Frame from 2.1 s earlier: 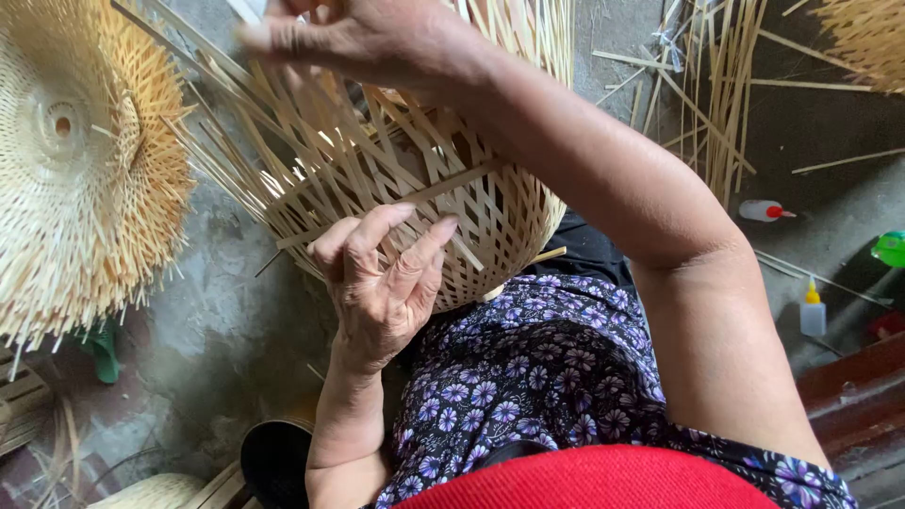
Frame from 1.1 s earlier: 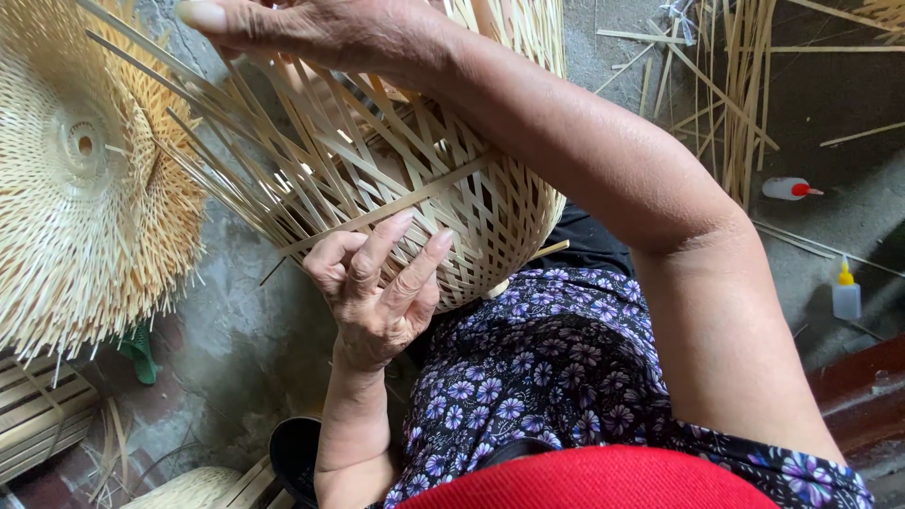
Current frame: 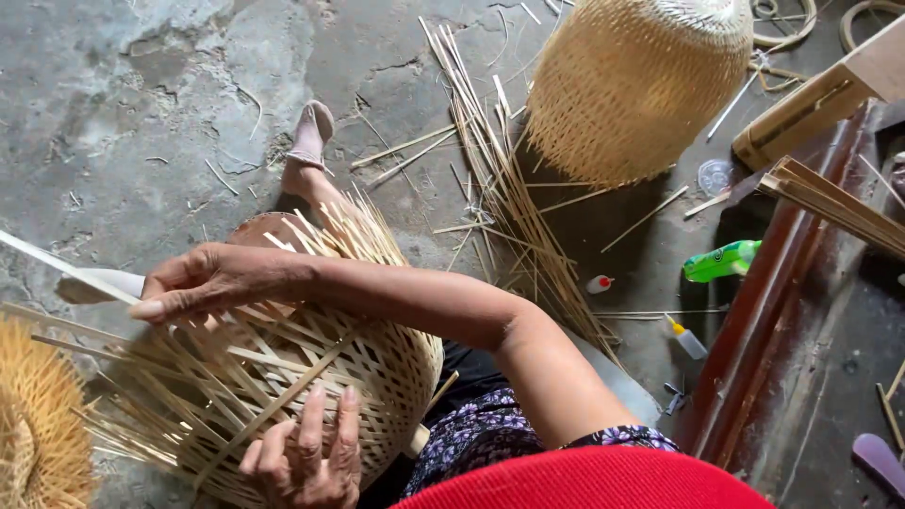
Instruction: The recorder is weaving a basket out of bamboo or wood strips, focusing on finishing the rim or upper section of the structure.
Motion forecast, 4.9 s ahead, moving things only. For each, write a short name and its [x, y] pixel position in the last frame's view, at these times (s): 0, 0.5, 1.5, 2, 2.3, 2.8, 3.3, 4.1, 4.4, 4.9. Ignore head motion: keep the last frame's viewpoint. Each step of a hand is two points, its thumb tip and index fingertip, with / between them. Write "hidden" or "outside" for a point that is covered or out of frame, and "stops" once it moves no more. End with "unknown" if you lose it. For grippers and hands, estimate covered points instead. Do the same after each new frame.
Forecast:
unfinished woven bamboo basket: [304, 375] [304, 374] [295, 379] [296, 373] [300, 381] [285, 363] [304, 395] [300, 375] [298, 378] [291, 362]
left hand: [344, 422]/[349, 394] [346, 416]/[354, 387] [344, 412]/[347, 383] [347, 411]/[353, 384] [349, 419]/[352, 394] [341, 416]/[343, 398] [334, 423]/[341, 399] [341, 419]/[342, 392] [329, 424]/[339, 396] [338, 401]/[327, 394]
right hand: [151, 311]/[156, 332] [158, 306]/[165, 329] [178, 352]/[188, 337] [201, 348]/[223, 327] [203, 355]/[201, 355] [201, 341]/[226, 330] [209, 354]/[222, 328] [192, 350]/[212, 356] [197, 347]/[168, 325] [197, 345]/[214, 335]

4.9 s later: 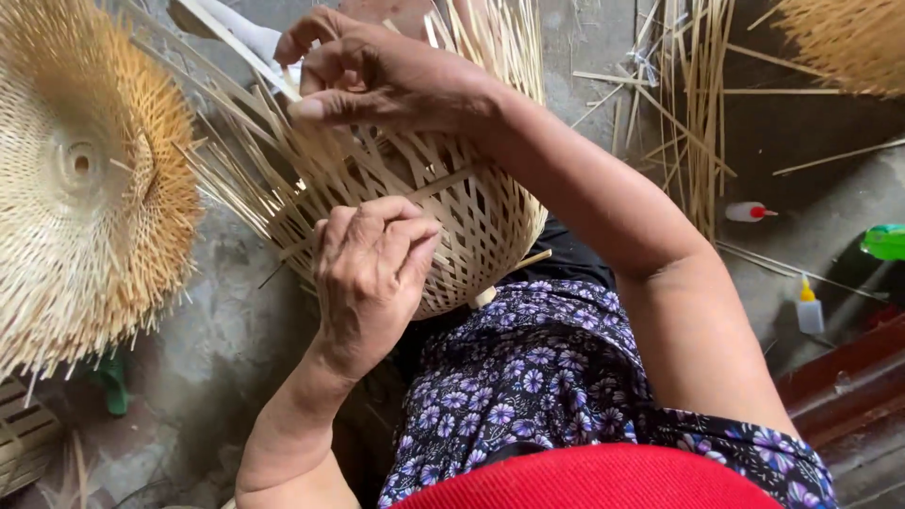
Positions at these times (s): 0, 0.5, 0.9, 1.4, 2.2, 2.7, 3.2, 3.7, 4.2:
unfinished woven bamboo basket: [399, 177] [397, 181] [413, 202] [411, 176] [427, 171] [434, 174] [444, 173] [446, 177] [443, 181]
left hand: [437, 238]/[431, 227] [431, 241]/[417, 235] [434, 239]/[426, 229] [448, 238]/[446, 229] [455, 240]/[449, 232] [457, 241]/[457, 231] [460, 246]/[463, 234] stops
right hand: [303, 118]/[320, 114] [299, 129]/[309, 116] [298, 133]/[299, 124] [300, 142]/[322, 138] [312, 143]/[338, 135] [314, 146]/[337, 137] [325, 147]/[350, 142] [323, 151]/[347, 143] [326, 137]/[334, 115]

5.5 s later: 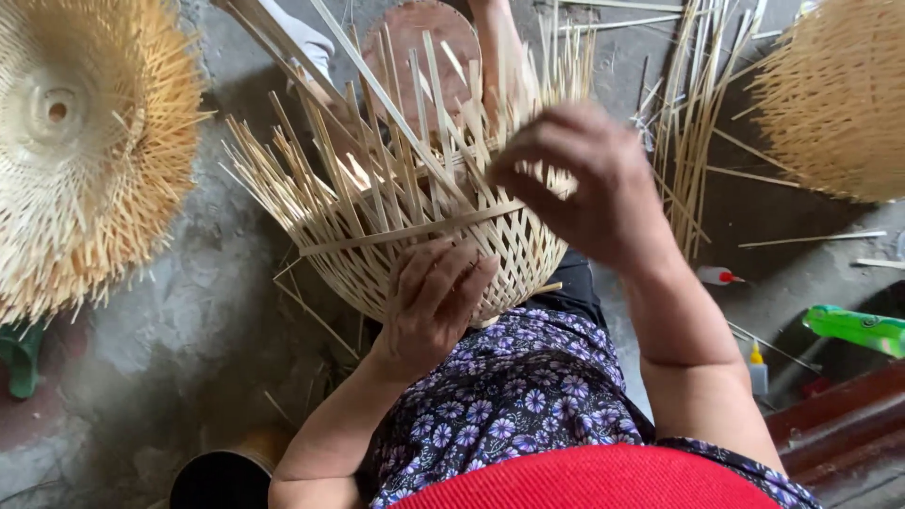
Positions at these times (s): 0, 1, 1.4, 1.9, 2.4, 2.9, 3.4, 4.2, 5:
unfinished woven bamboo basket: [424, 212] [421, 219] [417, 216] [411, 217] [413, 229] [418, 225] stops
left hand: [487, 279]/[494, 259] [444, 276]/[433, 274] [459, 289]/[443, 275] [455, 288]/[446, 270] [397, 207]/[349, 166] [406, 196]/[371, 144] [406, 204]/[394, 200] [415, 210]/[403, 197] [420, 215]/[400, 200]
right hand: [491, 173]/[504, 167] [498, 239]/[487, 219] [478, 230]/[456, 196] [456, 209]/[449, 192] [437, 166]/[431, 123] [426, 180]/[435, 158] [424, 172]/[425, 147] [433, 174]/[455, 167] [425, 188]/[429, 174]

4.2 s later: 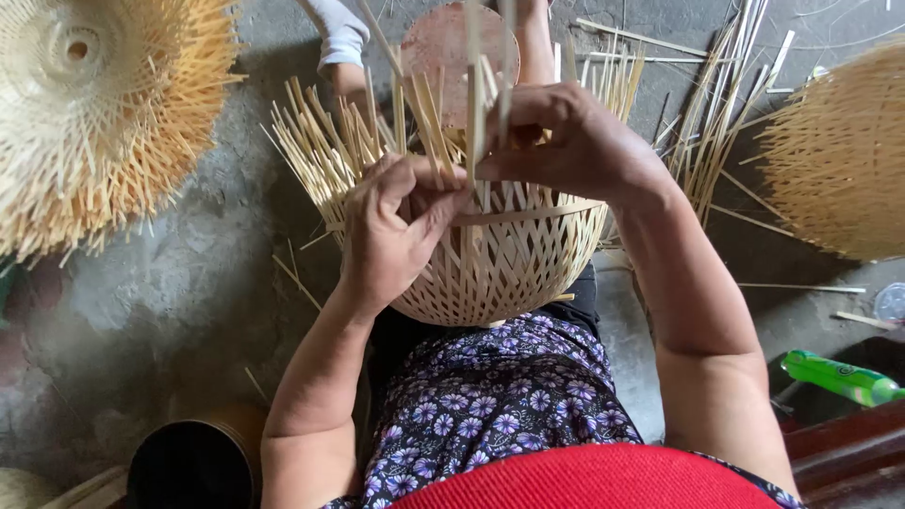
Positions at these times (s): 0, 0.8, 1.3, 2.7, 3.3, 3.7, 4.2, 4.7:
unfinished woven bamboo basket: [464, 212] [474, 209] [470, 209] [470, 211] [481, 207] [485, 202] [484, 207] [478, 206]
left hand: [465, 195]/[460, 180] [471, 201]/[457, 182] [469, 186]/[453, 175] [499, 188]/[494, 141] [504, 187]/[475, 131] [510, 274]/[485, 220] [449, 261]/[442, 249] [484, 253]/[474, 239]
right hand: [485, 164]/[506, 162] [489, 173]/[494, 161] [479, 184]/[494, 161] [519, 171]/[523, 142] [527, 162]/[537, 142] stops

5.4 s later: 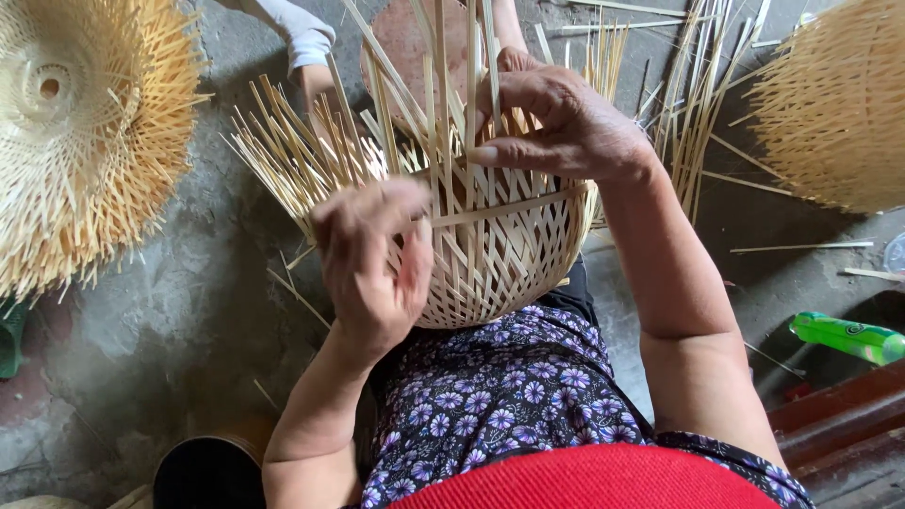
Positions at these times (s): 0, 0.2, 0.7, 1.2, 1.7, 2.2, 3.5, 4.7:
unfinished woven bamboo basket: [445, 209] [443, 208] [444, 210] [442, 210] [450, 205] [455, 203] [443, 194] [447, 182]
left hand: [433, 221]/[420, 198] [443, 205]/[395, 144] [429, 190]/[421, 156] [453, 203]/[437, 186] [464, 194]/[445, 172] [464, 196]/[448, 177] [423, 176]/[388, 147] [480, 353]/[430, 241]
right hand: [477, 162]/[483, 143] [484, 169]/[480, 147] [484, 175]/[478, 140] [481, 171]/[477, 142] [477, 161]/[473, 138] [476, 163]/[470, 137] [460, 132]/[466, 117] [456, 115]/[453, 101]

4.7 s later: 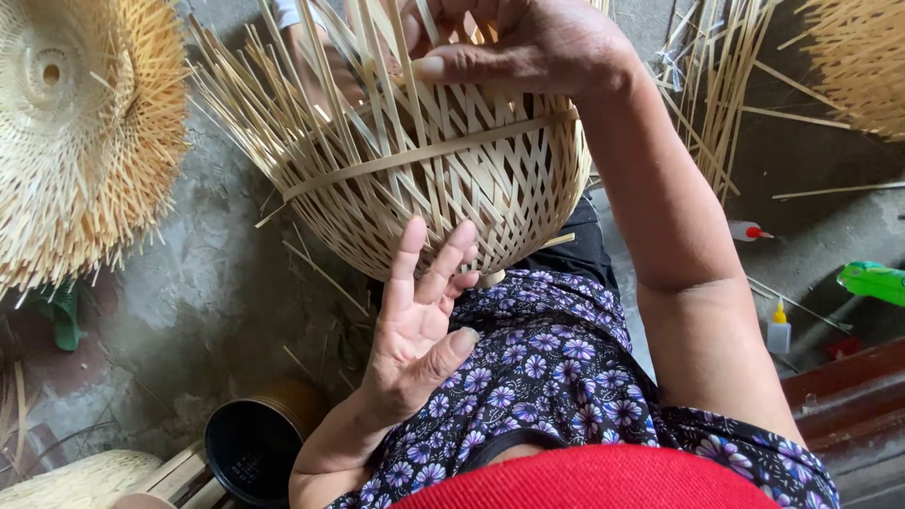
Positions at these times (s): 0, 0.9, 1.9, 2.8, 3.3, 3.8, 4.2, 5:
unfinished woven bamboo basket: [424, 153] [426, 155] [422, 169] [418, 168] [414, 171] [420, 172] [424, 170] [429, 165]
left hand: [468, 337]/[414, 218] [462, 332]/[424, 213] [428, 235]/[412, 220] [406, 172]/[368, 127] [406, 153]/[386, 110] [434, 164]/[416, 152] [429, 164]/[413, 153] [434, 155]/[422, 140]
right hand: [429, 75]/[426, 58] [428, 77]/[424, 57] [434, 93]/[430, 80] [434, 117]/[429, 97] [442, 112]/[432, 89] [438, 122]/[424, 90] [437, 124]/[421, 95] [456, 123]/[455, 100]

